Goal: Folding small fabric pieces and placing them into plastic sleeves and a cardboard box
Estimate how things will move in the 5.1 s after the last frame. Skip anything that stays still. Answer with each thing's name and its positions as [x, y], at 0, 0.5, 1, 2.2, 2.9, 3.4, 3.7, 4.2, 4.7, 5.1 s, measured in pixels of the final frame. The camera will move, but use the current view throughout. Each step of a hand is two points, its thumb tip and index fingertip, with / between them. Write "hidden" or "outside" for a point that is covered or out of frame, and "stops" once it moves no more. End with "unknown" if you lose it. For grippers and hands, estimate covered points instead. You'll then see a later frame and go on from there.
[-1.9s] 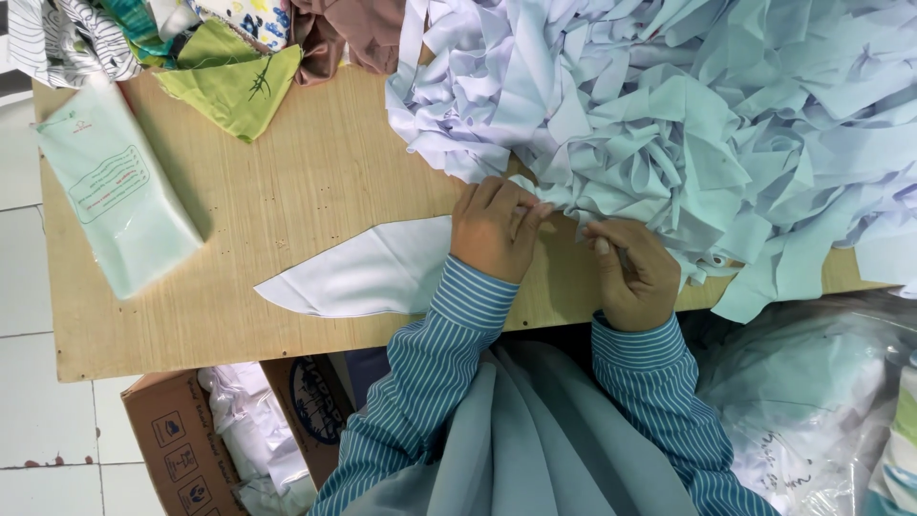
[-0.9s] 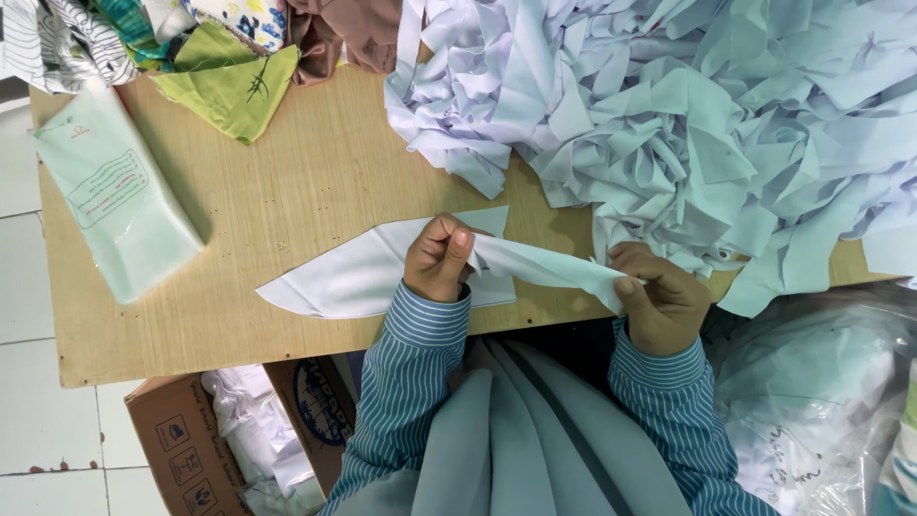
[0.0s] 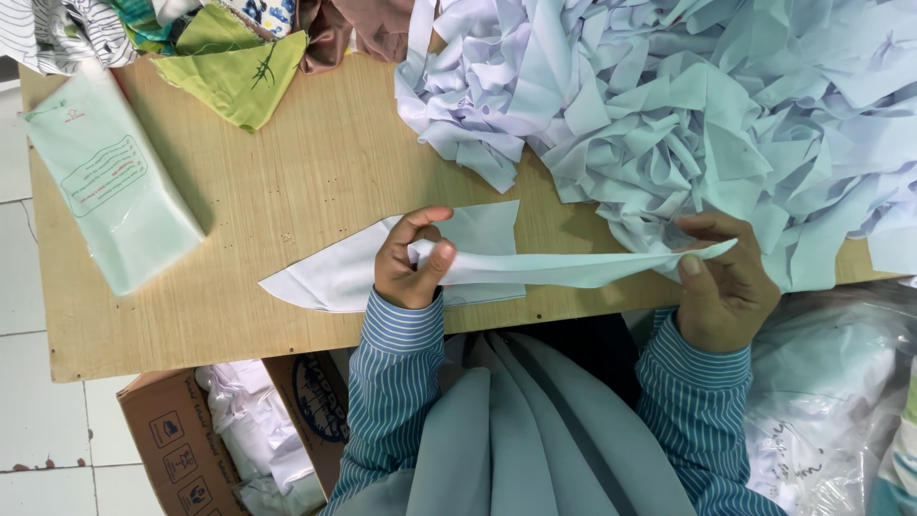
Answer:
long white fabric strip: [566, 268] [575, 240] [472, 275] [432, 261] [494, 253] [465, 259] [480, 255] [477, 257] [480, 257] [463, 259]
left hand: [450, 244]/[445, 213] [447, 241]/[439, 236] [360, 276]/[348, 273] [497, 301]/[461, 242] [504, 298]/[489, 250] stops
right hand: [686, 254]/[680, 251] [725, 242]/[709, 254] [615, 254]/[610, 251] [568, 257]/[572, 246] [670, 256]/[670, 181] [535, 249]/[533, 250] [624, 181]/[631, 182] [586, 261]/[581, 253] [665, 212]/[672, 207] [563, 266]/[565, 261]

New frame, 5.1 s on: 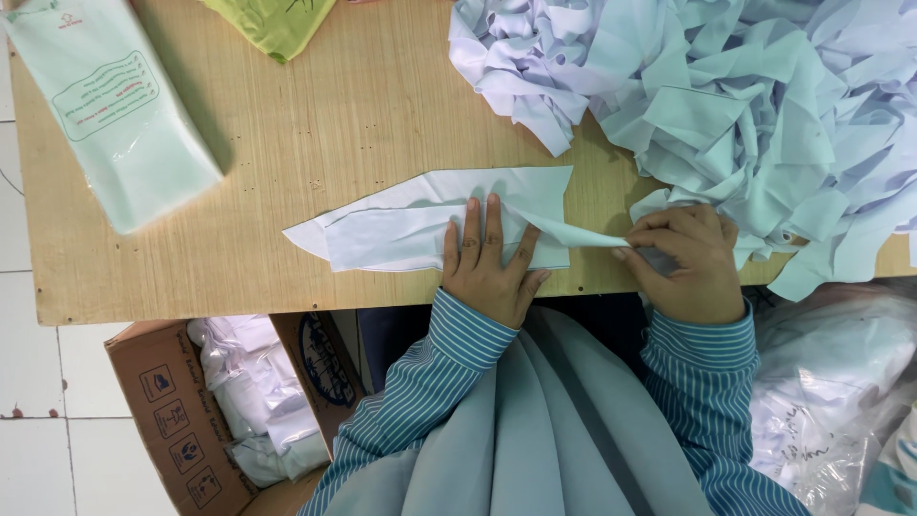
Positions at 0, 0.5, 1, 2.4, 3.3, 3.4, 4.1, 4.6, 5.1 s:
long white fabric strip: [509, 229] [523, 228] [517, 234] [456, 230] [452, 242] [457, 245] [442, 250] [449, 252] [450, 256]
left hand: [552, 270]/[538, 221] [554, 271]/[538, 218] [577, 311]/[555, 243] [342, 270]/[367, 256] [349, 238]/[340, 243] [364, 242]/[348, 241] [332, 275]/[324, 277] [243, 284]/[285, 275] [384, 276]/[371, 281]
right hand: [618, 244]/[621, 239] [684, 234]/[666, 195] [646, 249]/[612, 191] [570, 205]/[571, 194] [572, 232]/[572, 220] [576, 235]/[572, 222] [566, 235]/[552, 224] stops

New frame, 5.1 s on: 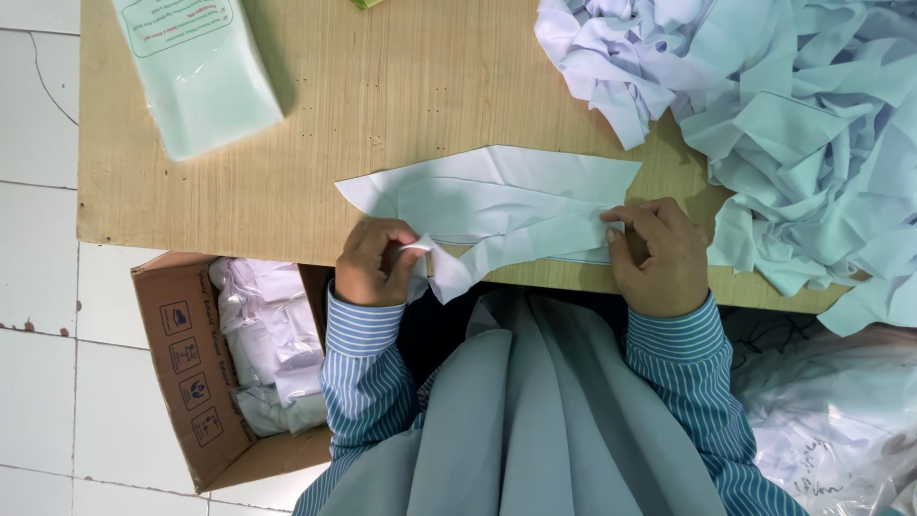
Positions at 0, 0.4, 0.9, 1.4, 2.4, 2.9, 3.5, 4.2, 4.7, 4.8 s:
long white fabric strip: [494, 232] [480, 241] [492, 224] [471, 226] [469, 218] [469, 217] [499, 217] [523, 217] [531, 223] [532, 222]
left hand: [424, 242]/[411, 246] [255, 271]/[251, 245] [393, 230]/[348, 190] [294, 211]/[296, 203] [324, 208]/[273, 182] [340, 212]/[307, 193] [370, 212]/[356, 195] [390, 215]/[381, 214] stops
right hand: [616, 227]/[604, 214] [618, 227]/[604, 214] [615, 227]/[605, 212] [613, 228]/[604, 214] [598, 236]/[585, 230] [402, 266]/[401, 262] [654, 239]/[665, 226] [687, 232]/[729, 198] [730, 192]/[717, 206] [733, 186]/[721, 216]

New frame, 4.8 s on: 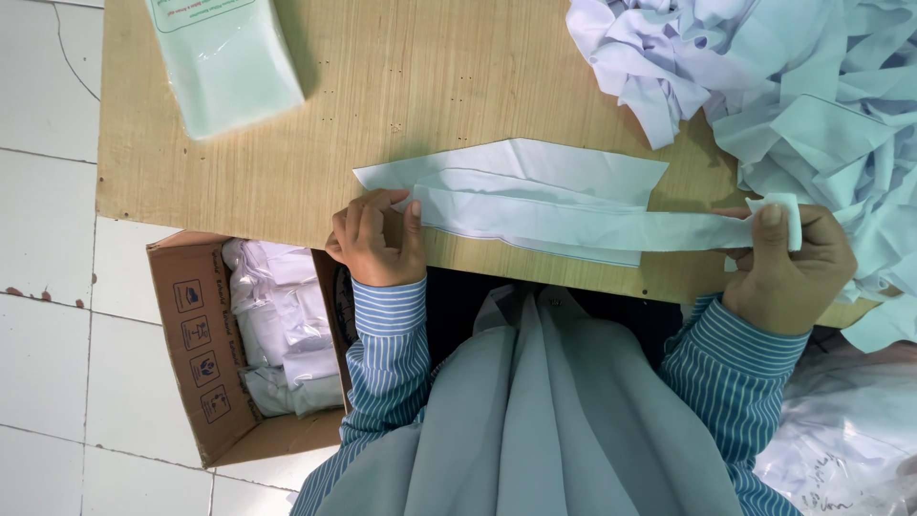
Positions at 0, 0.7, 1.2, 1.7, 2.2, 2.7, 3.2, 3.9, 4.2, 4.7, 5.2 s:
long white fabric strip: [559, 222] [571, 214] [539, 209] [544, 205] [538, 210] [534, 208] [539, 207] [541, 207] [550, 208] [565, 212] [548, 209]
long white fabric strip: hidden hidden hidden hidden hidden hidden hidden [653, 117] [658, 108] [738, 140] [740, 257]
left hand: [418, 203]/[405, 200] [496, 234]/[492, 224] [508, 227]/[501, 210] [536, 223]/[524, 205] [503, 209]/[524, 217] [491, 198]/[486, 193] [528, 183]/[507, 178] [495, 175]/[495, 172] [508, 181]/[512, 179] [556, 186]/[561, 178] [716, 274]/[724, 213]
right hand: [773, 197]/[756, 227] [782, 191]/[765, 241] [702, 209]/[673, 181] [626, 221]/[627, 207] [627, 221]/[627, 206] [627, 222]/[626, 209] [627, 223]/[626, 210] [625, 223]/[626, 208] [665, 166]/[652, 144] [787, 178]/[803, 175] [785, 256]/[803, 250]

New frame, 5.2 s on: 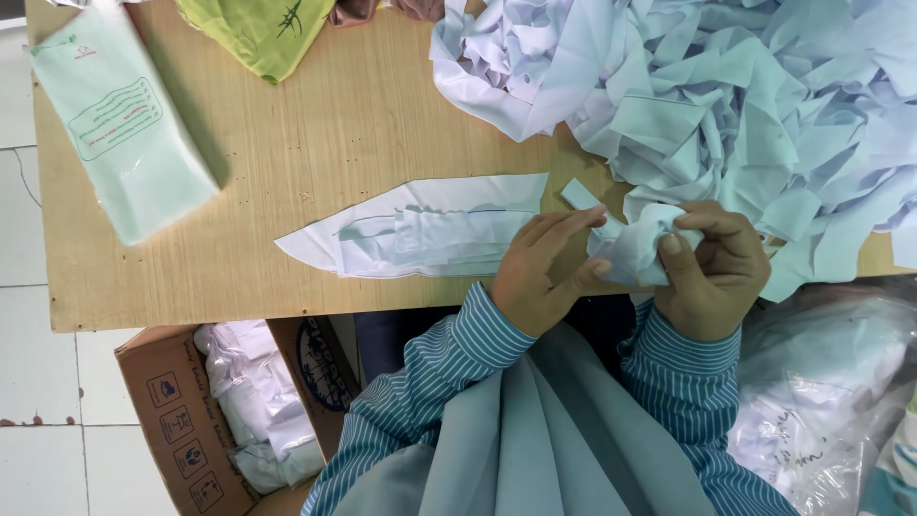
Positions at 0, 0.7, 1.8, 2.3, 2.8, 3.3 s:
long white fabric strip: [633, 244] [602, 226] [634, 254] [598, 236] [611, 264] [606, 252]
left hand: [604, 265]/[601, 209] [572, 231]/[569, 218] [529, 279]/[514, 291] [544, 266]/[546, 265] [530, 294]/[515, 301] [424, 303]/[413, 304]
right hand: [666, 234]/[681, 225] [664, 203]/[667, 189] [761, 226]/[764, 221] [644, 252]/[663, 189] [716, 223]/[693, 243] [815, 204]/[773, 195]

